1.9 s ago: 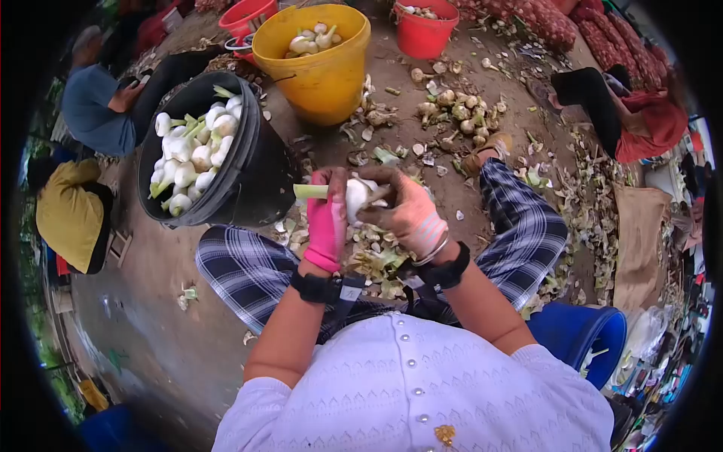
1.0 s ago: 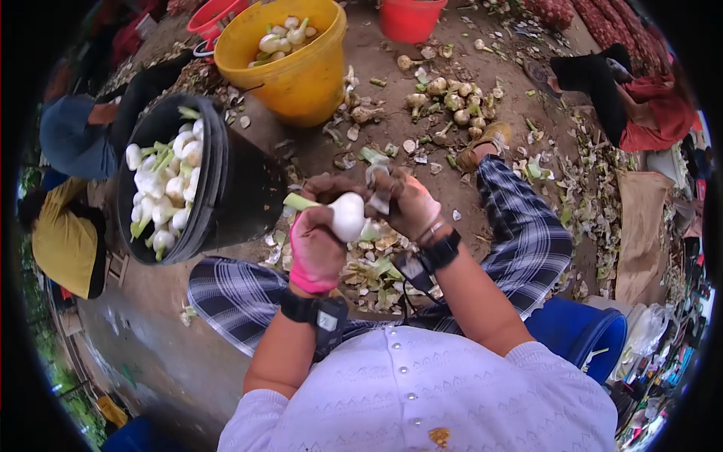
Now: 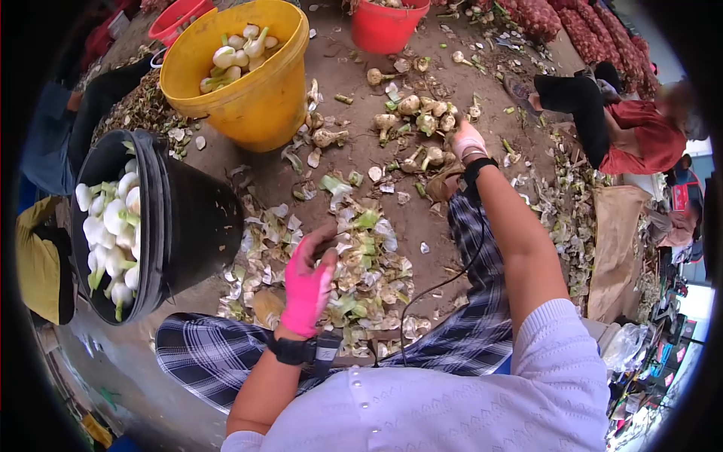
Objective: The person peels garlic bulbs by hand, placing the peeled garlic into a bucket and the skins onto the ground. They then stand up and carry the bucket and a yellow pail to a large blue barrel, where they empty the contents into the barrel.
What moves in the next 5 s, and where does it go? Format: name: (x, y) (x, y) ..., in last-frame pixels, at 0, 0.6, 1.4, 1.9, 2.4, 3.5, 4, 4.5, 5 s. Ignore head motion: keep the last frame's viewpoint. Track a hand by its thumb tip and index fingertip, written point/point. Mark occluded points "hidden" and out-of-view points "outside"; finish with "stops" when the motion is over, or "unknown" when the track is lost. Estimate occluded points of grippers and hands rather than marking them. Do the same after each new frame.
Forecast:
garlic bulb with short stem: hidden (393, 164) (279, 322) (283, 345) (258, 282) hidden hidden hidden hidden
garlic bulb with green stem: hidden hidden hidden hidden hidden (282, 259) (290, 316) (280, 362) (275, 362)
left hand: (336, 252)/(331, 230) (357, 237)/(337, 210) (279, 357)/(258, 299) (267, 337)/(269, 309) (235, 267)/(253, 262) (316, 269)/(268, 234) (241, 348)/(257, 292) (267, 367)/(277, 313) (247, 337)/(283, 317)
right hand: (454, 134)/(457, 122) (388, 160)/(381, 152) (306, 331)/(299, 314) (301, 351)/(299, 323) (309, 301)/(306, 277) (292, 246)/(294, 215) (325, 301)/(320, 279) (326, 371)/(303, 347) (371, 258)/(367, 240)

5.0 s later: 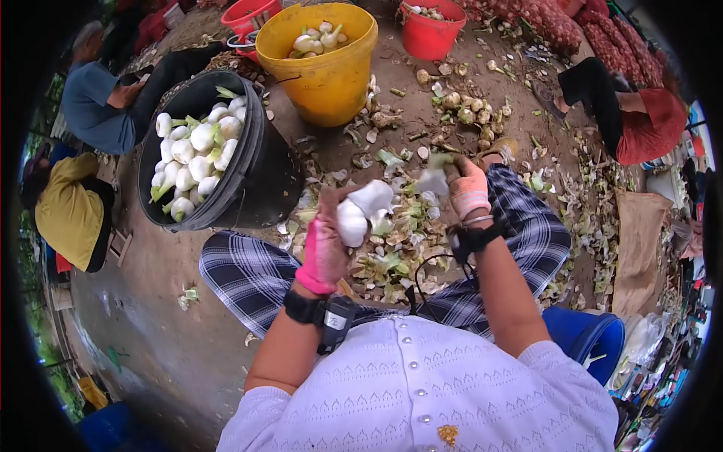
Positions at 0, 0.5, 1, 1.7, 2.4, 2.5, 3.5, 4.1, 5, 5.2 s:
garlic bulb with green stem: (350, 223) (337, 180) (322, 14) hidden hidden hidden hidden hidden hidden hidden
garlic bulb with thin stem: (382, 119) (382, 119) (382, 119) (359, 178) (364, 194) (347, 207) (358, 178) hidden hidden hidden
small garlic bulb with long stem: hidden (438, 139) (438, 139) (438, 139) (438, 139) (438, 139) (438, 139) (438, 139) (370, 169) (373, 179)
left hand: (337, 186)/(365, 184) (322, 159)/(349, 165) (305, 67)/(316, 65) (368, 169)/(344, 140) (353, 196)/(361, 179) (322, 185)/(349, 179) (372, 166)/(360, 141) (375, 142)/(375, 99) (381, 173)/(364, 139) (384, 189)/(373, 159)
right hand: (427, 174)/(424, 164) (418, 192)/(420, 176) (398, 132)/(402, 119) (382, 135)/(378, 114) (385, 212)/(382, 189) (397, 209)/(390, 187) (399, 169)/(389, 155) (436, 155)/(440, 152) (385, 151)/(376, 155) (397, 174)/(389, 175)

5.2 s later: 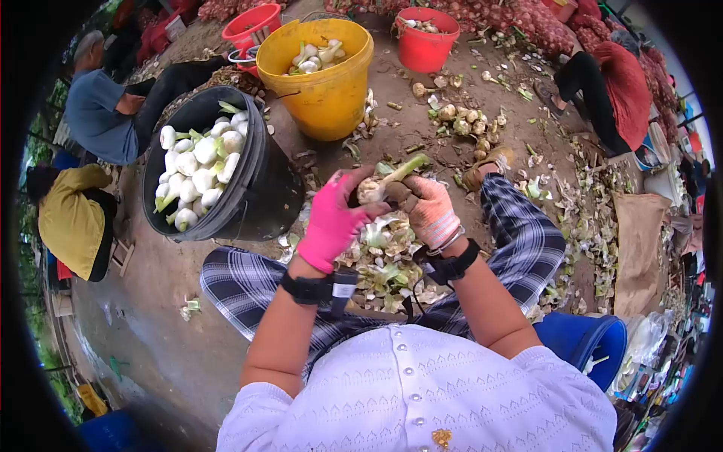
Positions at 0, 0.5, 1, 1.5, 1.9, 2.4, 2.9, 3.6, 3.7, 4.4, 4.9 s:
small garlic bulb with long stem: (371, 191) (375, 208) (378, 211) (363, 205) (354, 209) (351, 212) (309, 72) hidden hidden hidden hidden
small garlic bulb with leafy stalk: hidden hidden hidden hidden hidden hidden hidden (405, 157) (398, 151) (370, 218) (387, 240)
left hand: (379, 200)/(369, 171) (389, 233)/(377, 183) (376, 227)/(383, 203) (378, 232)/(359, 182) (334, 195)/(351, 180) (347, 203)/(344, 172) (329, 53)/(328, 44) (387, 176)/(400, 145) (381, 182)/(389, 149) (385, 237)/(369, 204) (389, 233)/(398, 220)
right hand: (392, 185)/(385, 186) (394, 215)/(387, 205) (406, 206)/(399, 199) (406, 223)/(407, 202) (381, 221)/(376, 218) (366, 217)/(369, 202) (417, 198)/(419, 186) (398, 162)/(400, 139) (394, 158)/(396, 124) (387, 226)/(380, 212) (428, 224)/(415, 220)

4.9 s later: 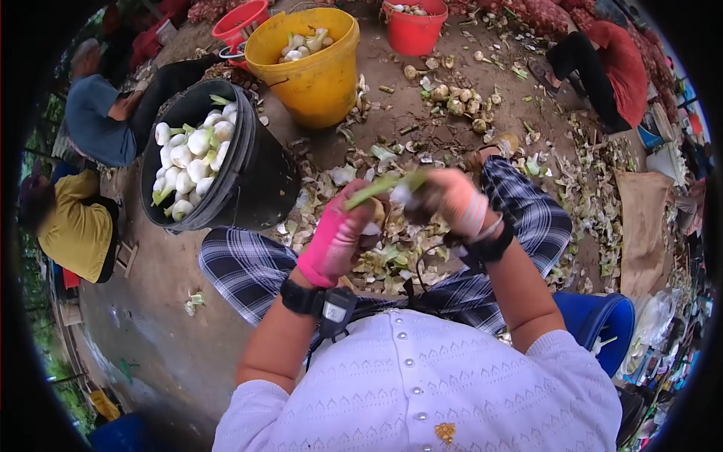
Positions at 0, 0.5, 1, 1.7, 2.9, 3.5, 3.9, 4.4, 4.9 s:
small garlic bulb with leafy stalk: (373, 211) (349, 185) (347, 182) (357, 194) (398, 162) hidden hidden hidden hidden
round garlic bulb with thin stem: (480, 125) (480, 125) (480, 125) (480, 125) hidden (479, 122) (432, 111) (449, 159) (439, 179)
left hand: (372, 201)/(383, 189) (325, 167)/(356, 168) (319, 169)/(351, 169) (328, 183)/(351, 180) (386, 135)/(401, 134) (434, 128)/(436, 127) (448, 135)/(429, 108) (451, 190)/(442, 130) (431, 160)/(443, 161)
right hand: (415, 193)/(402, 191) (403, 173)/(408, 158) (383, 180)/(386, 167) (369, 204)/(373, 187) (526, 179)/(507, 166) (482, 132)/(481, 128) (472, 90)/(468, 86) (466, 162)/(456, 158) (472, 186)/(458, 165)

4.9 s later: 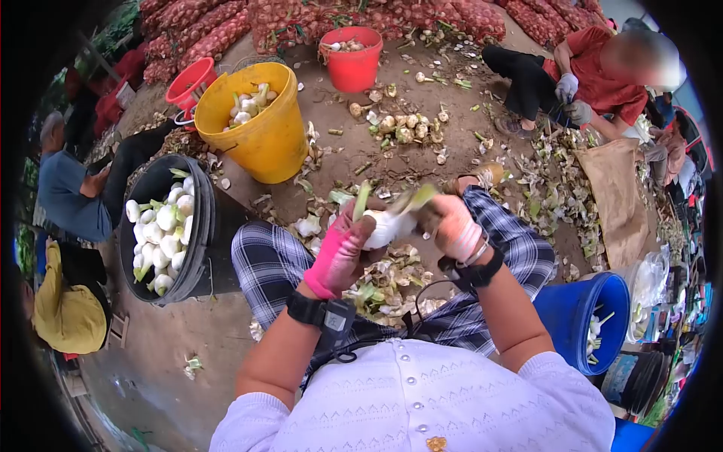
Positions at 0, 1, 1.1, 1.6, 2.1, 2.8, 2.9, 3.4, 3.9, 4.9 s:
round garlic bulb with thin stem: (378, 228) (358, 258) (366, 273) (343, 238) (343, 222) hidden hidden hidden hidden hidden
garlic bulb with thick green stem: hidden hidden hidden hidden hidden (402, 132) (401, 133) (351, 144) (363, 199) (374, 202)
left hand: (365, 214)/(381, 208) (316, 205)/(337, 198) (338, 206)/(371, 203) (323, 218)/(342, 217) (329, 206)/(331, 203) (347, 142)/(355, 149) (343, 139)/(345, 141) (366, 157)/(345, 134) (336, 171)/(376, 182) (337, 191)/(367, 195)
right hand: (418, 222)/(401, 205) (406, 255)/(405, 247) (405, 234)/(390, 240) (382, 268)/(371, 222) (374, 194)/(373, 187) (402, 148)/(402, 135) (397, 144)/(398, 136) (365, 132)/(366, 115) (401, 193)/(396, 172) (415, 226)/(398, 207)

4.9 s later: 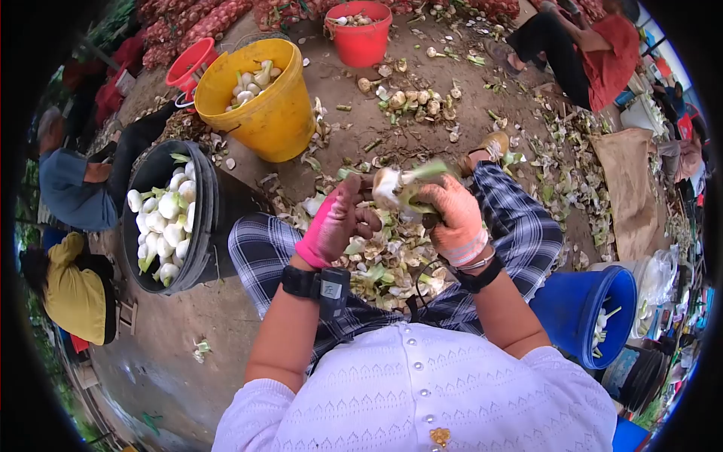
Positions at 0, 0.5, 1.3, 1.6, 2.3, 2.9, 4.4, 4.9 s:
garlic bulb with thick green stem: (387, 188) (370, 212) (338, 150) (278, 37) hidden hidden hidden hidden
large garlic bulb: (396, 101) (396, 101) (396, 101) (396, 101) (365, 150) (392, 176) (345, 199) (158, 195)
left hand: (347, 177)/(379, 178) (360, 209)/(370, 179) (319, 135)/(338, 133) (294, 88)/(318, 92) (369, 120)/(353, 116) (412, 181)/(374, 140) (321, 183)/(339, 172) (148, 173)/(154, 163)
right hand: (430, 214)/(413, 194) (415, 192)/(413, 177) (449, 158)/(406, 167) (396, 111)/(405, 96) (358, 138)/(363, 93) (412, 146)/(409, 133) (377, 200)/(382, 161) (393, 195)/(392, 183)

